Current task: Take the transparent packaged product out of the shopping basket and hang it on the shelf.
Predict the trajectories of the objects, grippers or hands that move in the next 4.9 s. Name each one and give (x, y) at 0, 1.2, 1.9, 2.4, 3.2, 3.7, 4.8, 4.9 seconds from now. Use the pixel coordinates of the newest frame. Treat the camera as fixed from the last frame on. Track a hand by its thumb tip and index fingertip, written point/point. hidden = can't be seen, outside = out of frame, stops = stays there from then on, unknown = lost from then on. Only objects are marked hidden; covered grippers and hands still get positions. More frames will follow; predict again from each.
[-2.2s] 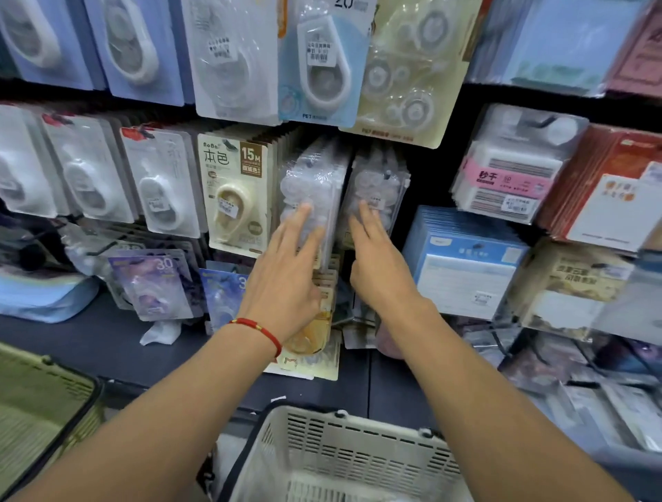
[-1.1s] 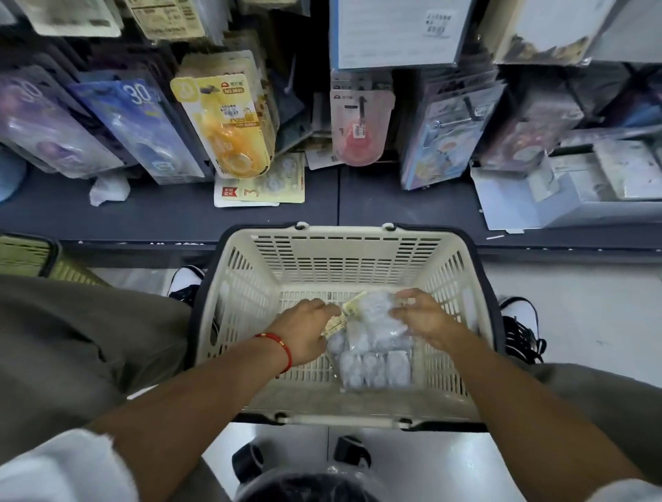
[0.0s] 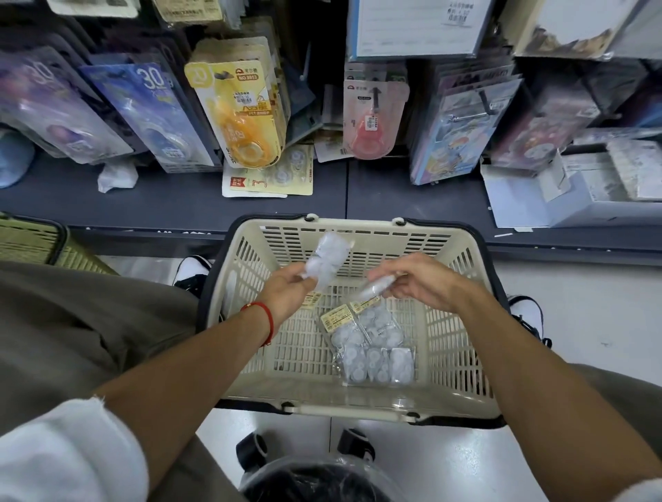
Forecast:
clear correction tape packs with yellow label: (324, 265) (312, 301) (286, 304) (303, 275) (262, 76) outside outside outside
clear correction tape pack with yellow label: (374, 288) (334, 304) hidden hidden hidden hidden hidden hidden
clear correction tape pack with yellow label: (367, 347) (367, 347) (348, 331) (365, 327) outside outside outside outside
left hand: (316, 275)/(320, 264) (318, 307)/(313, 298) (299, 322)/(286, 305) (295, 305)/(291, 267) (270, 85)/(261, 62) outside outside outside
right hand: (378, 270)/(374, 280) (328, 287)/(336, 290) (341, 354)/(371, 307) (378, 324)/(351, 303) (265, 62)/(327, 37) outside outside outside

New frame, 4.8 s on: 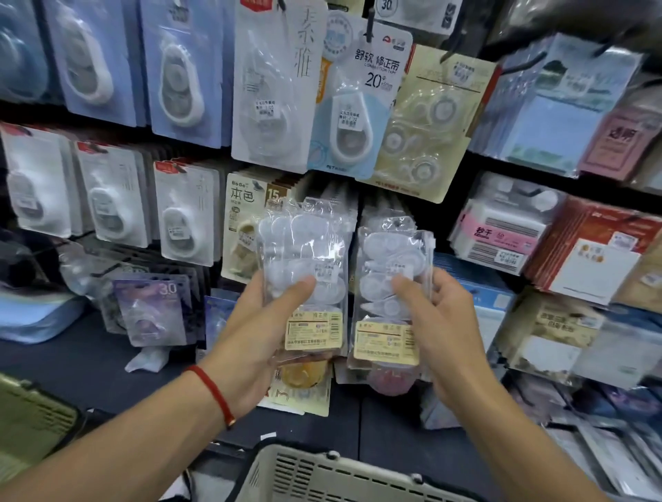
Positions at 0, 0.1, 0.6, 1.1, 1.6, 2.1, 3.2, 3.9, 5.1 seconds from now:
clear correction tape packs with yellow label: (304, 277) (304, 277) (305, 276) (301, 272) (293, 272) (345, 284) (343, 282) (386, 293) (383, 254)
clear correction tape pack with yellow label: (391, 295) (398, 289) (394, 288) (377, 284) (399, 283) hidden hidden hidden hidden
left hand: (313, 279)/(306, 266) (314, 282)/(306, 264) (320, 285)/(305, 266) (315, 274)/(316, 264) (305, 270)/(306, 259) (357, 316)/(352, 283) (335, 305)/(336, 287) (352, 322)/(353, 283) (321, 313)/(337, 260)
right hand: (393, 270)/(392, 282) (401, 263)/(397, 271) (400, 265)/(409, 262) (391, 279)/(395, 304) (416, 277)/(397, 290) (367, 293)/(359, 311) (377, 288)/(380, 284) (409, 272)/(395, 284) (383, 308)/(371, 261)

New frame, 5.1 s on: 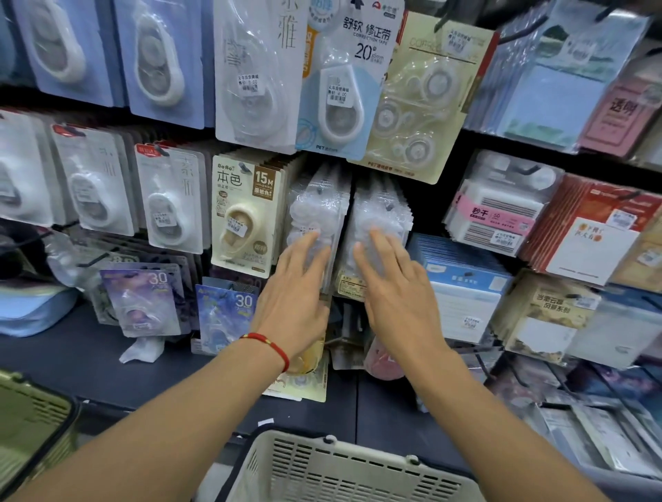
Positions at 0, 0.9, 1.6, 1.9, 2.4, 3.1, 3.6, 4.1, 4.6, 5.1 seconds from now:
left hand: (315, 299)/(329, 244) (365, 282)/(344, 227) (350, 295)/(344, 243) (297, 274)/(305, 229) (258, 277)/(285, 245) (242, 263)/(235, 186) (220, 253)/(231, 190) (153, 237)/(148, 169) (130, 236)/(140, 169) (83, 210)/(66, 143)
right hand: (377, 293)/(364, 245) (367, 265)/(422, 207) (377, 267)/(421, 223) (333, 268)/(344, 233) (316, 296)/(318, 231) (257, 251)/(278, 180) (273, 265)/(272, 193) (185, 247)/(181, 179) (178, 233)/(186, 164) (120, 209)/(93, 136)

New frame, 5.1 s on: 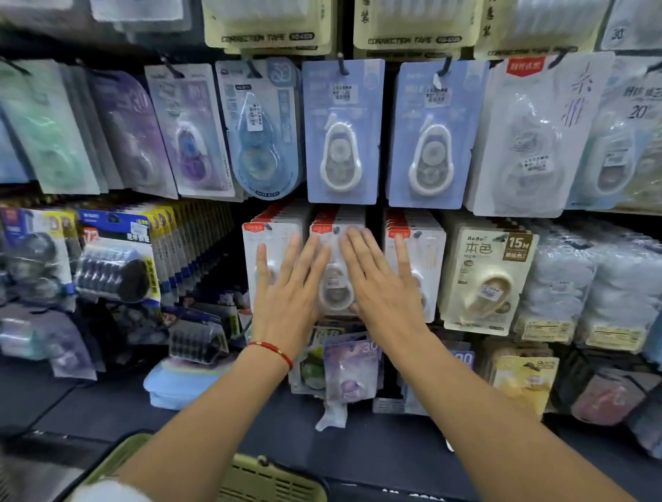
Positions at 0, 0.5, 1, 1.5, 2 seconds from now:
left hand: (322, 295)/(323, 240) (281, 296)/(269, 245) (272, 306)/(259, 241) (265, 309)/(260, 247) (271, 314)/(268, 252)
right hand: (354, 290)/(348, 231) (329, 311)/(319, 249) (287, 289)/(290, 232) (338, 300)/(341, 259) (341, 302)/(336, 261)

